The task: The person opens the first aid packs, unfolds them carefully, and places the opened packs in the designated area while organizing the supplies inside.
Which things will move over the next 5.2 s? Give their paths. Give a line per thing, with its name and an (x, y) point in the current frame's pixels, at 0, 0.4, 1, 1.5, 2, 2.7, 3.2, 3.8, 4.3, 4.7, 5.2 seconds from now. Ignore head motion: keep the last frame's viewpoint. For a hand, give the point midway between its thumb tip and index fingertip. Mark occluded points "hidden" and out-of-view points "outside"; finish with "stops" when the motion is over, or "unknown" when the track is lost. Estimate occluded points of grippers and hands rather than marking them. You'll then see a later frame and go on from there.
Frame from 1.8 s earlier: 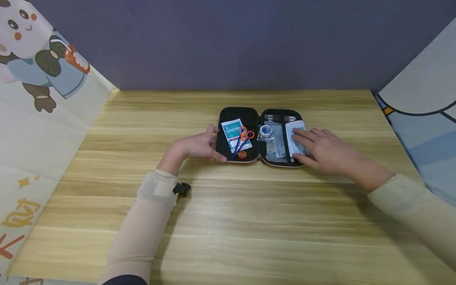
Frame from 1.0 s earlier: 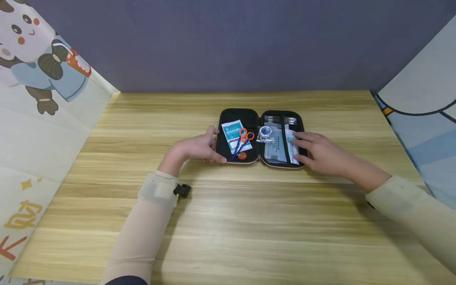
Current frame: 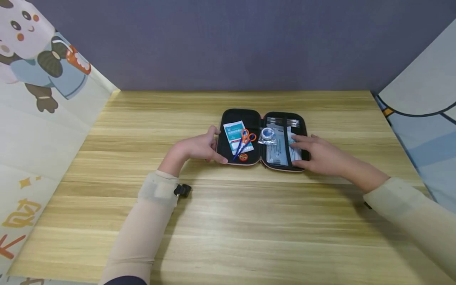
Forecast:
teal and white wipe packet: (237, 137) (237, 137) (237, 137) (237, 137) (237, 137) (237, 137) (237, 137) (237, 137) (237, 137) (237, 137) (248, 141)
small round red tin: (244, 158) (244, 158) hidden hidden (294, 127) (293, 128) (294, 128) (303, 131) stops
left hand: (226, 148) (225, 148) (226, 147) (226, 147) (226, 147) (226, 147) (226, 148) (226, 148) (226, 148) (230, 147) (249, 129)
right hand: (294, 156) (268, 151) (245, 155) (294, 120) (299, 128) (299, 129) (301, 128) (299, 144) (301, 149) (309, 151) unknown

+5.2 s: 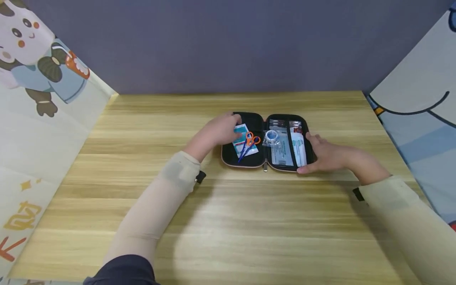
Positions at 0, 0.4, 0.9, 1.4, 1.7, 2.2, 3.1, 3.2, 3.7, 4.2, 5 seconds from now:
teal and white wipe packet: (243, 140) (243, 140) (246, 133) (241, 127) (245, 140) (247, 138) (246, 128) stops
left hand: (244, 129) (240, 132) (242, 123) (236, 114) (239, 133) (251, 149) (253, 144) (254, 143) (255, 141) (253, 138) (248, 147)

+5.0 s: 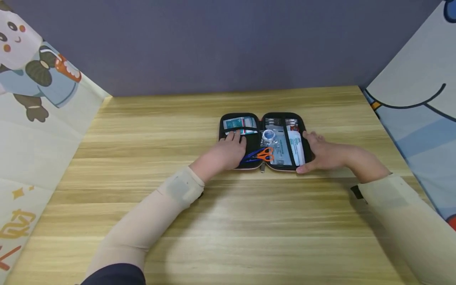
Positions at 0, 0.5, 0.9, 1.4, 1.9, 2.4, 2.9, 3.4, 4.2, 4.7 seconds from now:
blue plastic tweezers: (252, 156) (252, 156) (252, 156) (252, 156) (263, 147) (258, 149) (248, 140) (244, 149) hidden hidden
left hand: (244, 146) (246, 148) (249, 143) (252, 142) (261, 154) (259, 155) (249, 139) (250, 149) (258, 154) (254, 154)

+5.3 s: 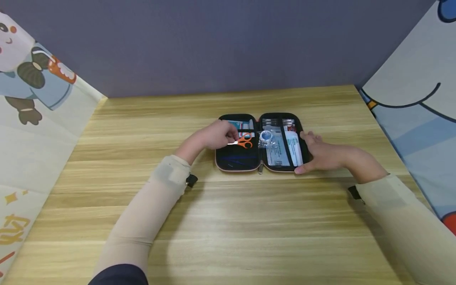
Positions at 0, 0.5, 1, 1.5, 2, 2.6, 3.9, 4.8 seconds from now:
orange-handled scissors: (242, 142) (240, 149) (242, 154) (240, 158) hidden hidden (240, 153) (240, 153)
wrapped tape roll: (266, 136) (266, 136) (266, 136) (266, 136) (269, 138) (261, 143) (244, 125) (240, 125)
left hand: (237, 139) (238, 148) (251, 149) (249, 154) (272, 141) (266, 144) (245, 131) (240, 125)

